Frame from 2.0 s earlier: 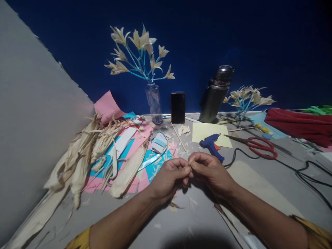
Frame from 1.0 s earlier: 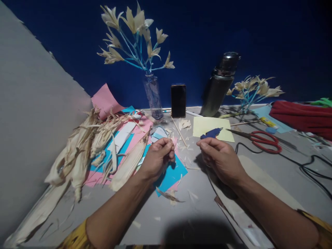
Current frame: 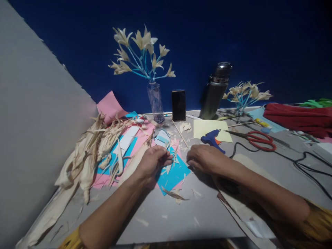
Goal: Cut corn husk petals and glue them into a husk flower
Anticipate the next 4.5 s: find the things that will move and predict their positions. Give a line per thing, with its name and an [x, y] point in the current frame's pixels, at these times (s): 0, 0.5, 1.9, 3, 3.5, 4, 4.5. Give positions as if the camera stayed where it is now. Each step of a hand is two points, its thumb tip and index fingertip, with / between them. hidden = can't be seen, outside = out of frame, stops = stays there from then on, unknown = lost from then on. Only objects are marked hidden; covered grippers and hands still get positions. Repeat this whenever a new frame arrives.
thin corn husk strip: hidden hidden hidden [202, 148] [191, 149] [190, 157] hidden
left hand: [169, 152]/[166, 154] [170, 152]/[167, 156] [170, 150]/[166, 155] [174, 156]/[171, 160] [174, 155]/[172, 160] [173, 153]/[171, 159] [166, 152]/[166, 156]
right hand: [190, 162]/[189, 164] [185, 163]/[185, 165] [204, 139]/[205, 143] [196, 140]/[199, 145] [193, 146]/[193, 153] [197, 153]/[198, 155] [194, 148]/[193, 145]

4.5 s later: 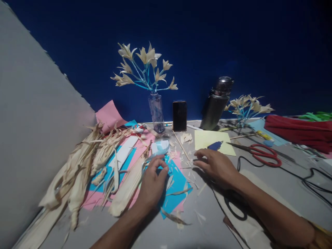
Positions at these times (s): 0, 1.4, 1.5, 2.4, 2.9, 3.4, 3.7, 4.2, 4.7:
left hand: [167, 167]/[167, 172] [166, 164]/[165, 169] [166, 164]/[165, 170] [166, 163]/[165, 167] [170, 164]/[165, 168] [170, 169]/[170, 173] [171, 171]/[172, 176] stops
right hand: [196, 162]/[195, 158] [193, 138]/[186, 134] [194, 133]/[187, 129] [196, 143]/[188, 141] [195, 142]/[194, 144] [191, 139]/[191, 140] [191, 143]/[191, 143] [191, 131]/[193, 132] [188, 129]/[189, 129]

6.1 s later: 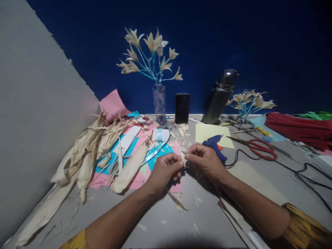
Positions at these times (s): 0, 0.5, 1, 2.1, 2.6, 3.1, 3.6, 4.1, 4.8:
small corn husk flower piece: [183, 163] [180, 157] [176, 154] [180, 157] stops
left hand: [186, 162]/[181, 165] [182, 160]/[178, 162] [178, 156]/[173, 158] [183, 159]/[176, 162] [186, 163]/[181, 164] [184, 159]/[179, 163] [182, 159]/[177, 160] [182, 159]/[179, 162] [179, 160]/[178, 164]
right hand: [185, 156]/[189, 157] [185, 155]/[188, 157] [187, 157]/[190, 160] [183, 160]/[185, 159] [184, 159]/[190, 163] [184, 159]/[187, 160] [187, 161]/[186, 164] [186, 161]/[184, 159] [214, 155]/[223, 151]

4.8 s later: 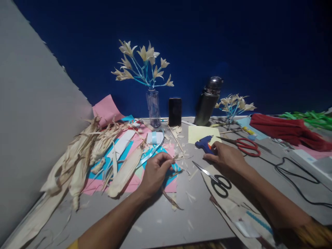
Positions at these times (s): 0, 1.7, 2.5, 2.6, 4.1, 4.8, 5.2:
blue hot glue gun: [205, 144] hidden [231, 139] [229, 140] [222, 142] stops
small corn husk flower piece: [175, 157] [192, 134] [191, 137] [192, 138] [193, 141] stops
left hand: [172, 161]/[172, 164] [195, 125]/[193, 124] [187, 139]/[187, 142] [187, 140]/[188, 143] [193, 143]/[190, 146] stops

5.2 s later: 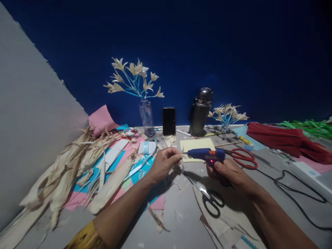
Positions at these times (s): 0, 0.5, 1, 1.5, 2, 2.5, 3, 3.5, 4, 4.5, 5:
blue hot glue gun: [210, 156] [210, 156] [209, 157] [209, 157] [209, 156] [203, 163] [200, 167] [199, 174] hidden hidden hidden
left hand: [183, 155]/[181, 159] [183, 155]/[180, 158] [183, 155]/[180, 159] [183, 156]/[180, 159] [183, 154]/[179, 158] [182, 154]/[177, 157] [185, 157]/[181, 159] [187, 156]/[183, 160] stops
right hand: [213, 163]/[216, 177] [214, 163]/[216, 178] [213, 164]/[215, 179] [212, 165]/[215, 180] [211, 164]/[214, 177] [207, 173]/[212, 171] [206, 174]/[212, 171] [191, 162]/[192, 160] [186, 160]/[189, 162] [187, 160]/[189, 163] [190, 157]/[193, 160]

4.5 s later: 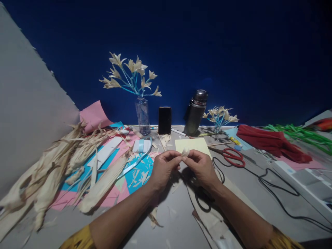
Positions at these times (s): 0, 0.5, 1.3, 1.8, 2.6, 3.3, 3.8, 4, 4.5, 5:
small corn husk flower piece: [184, 153] [183, 155] [182, 155] [182, 155] [184, 155] [185, 156] [180, 151] [178, 149] [142, 141] [144, 149]
left hand: [184, 158]/[179, 157] [184, 156]/[179, 160] [182, 155]/[179, 158] [181, 157]/[178, 159] [185, 159]/[180, 161] [186, 160]/[180, 162] [182, 155]/[178, 159] [178, 150]/[173, 154] [145, 147]/[141, 150] [144, 151]/[142, 154]
right hand: [182, 158]/[183, 161] [185, 155]/[187, 158] [186, 154]/[189, 159] [187, 154]/[188, 158] [184, 159]/[186, 162] [184, 159]/[187, 165] [186, 157]/[188, 162] [188, 155]/[189, 164] [192, 154]/[194, 157] [163, 143]/[168, 145]

